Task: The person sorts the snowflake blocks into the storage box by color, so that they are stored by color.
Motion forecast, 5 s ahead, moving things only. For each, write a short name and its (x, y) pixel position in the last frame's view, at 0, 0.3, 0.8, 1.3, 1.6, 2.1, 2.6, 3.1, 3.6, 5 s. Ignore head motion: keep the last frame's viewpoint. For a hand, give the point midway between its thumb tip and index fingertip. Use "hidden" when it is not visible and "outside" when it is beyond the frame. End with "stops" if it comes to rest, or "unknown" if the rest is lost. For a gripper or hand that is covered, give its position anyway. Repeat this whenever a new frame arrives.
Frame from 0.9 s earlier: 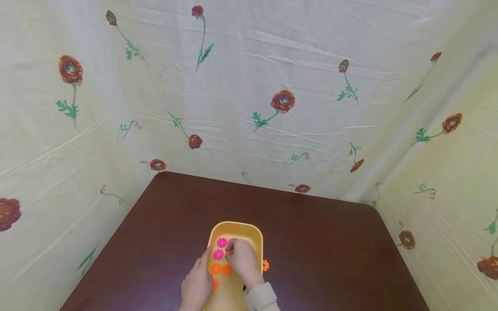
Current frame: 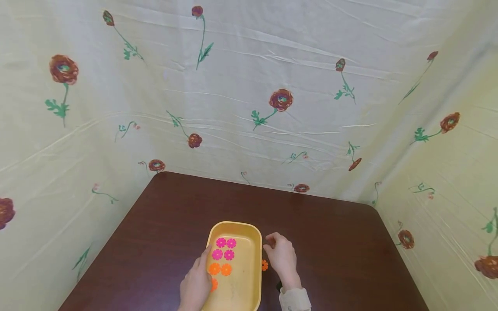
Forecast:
orange snowflake block: (265, 265) (265, 265) (264, 263) (264, 262) (264, 262) (264, 261) (266, 260) (265, 262) (271, 250) (244, 243)
right hand: (258, 242) (261, 249) (256, 260) (254, 258) (254, 258) (256, 259) (256, 259) (258, 255) (265, 244) (238, 237)

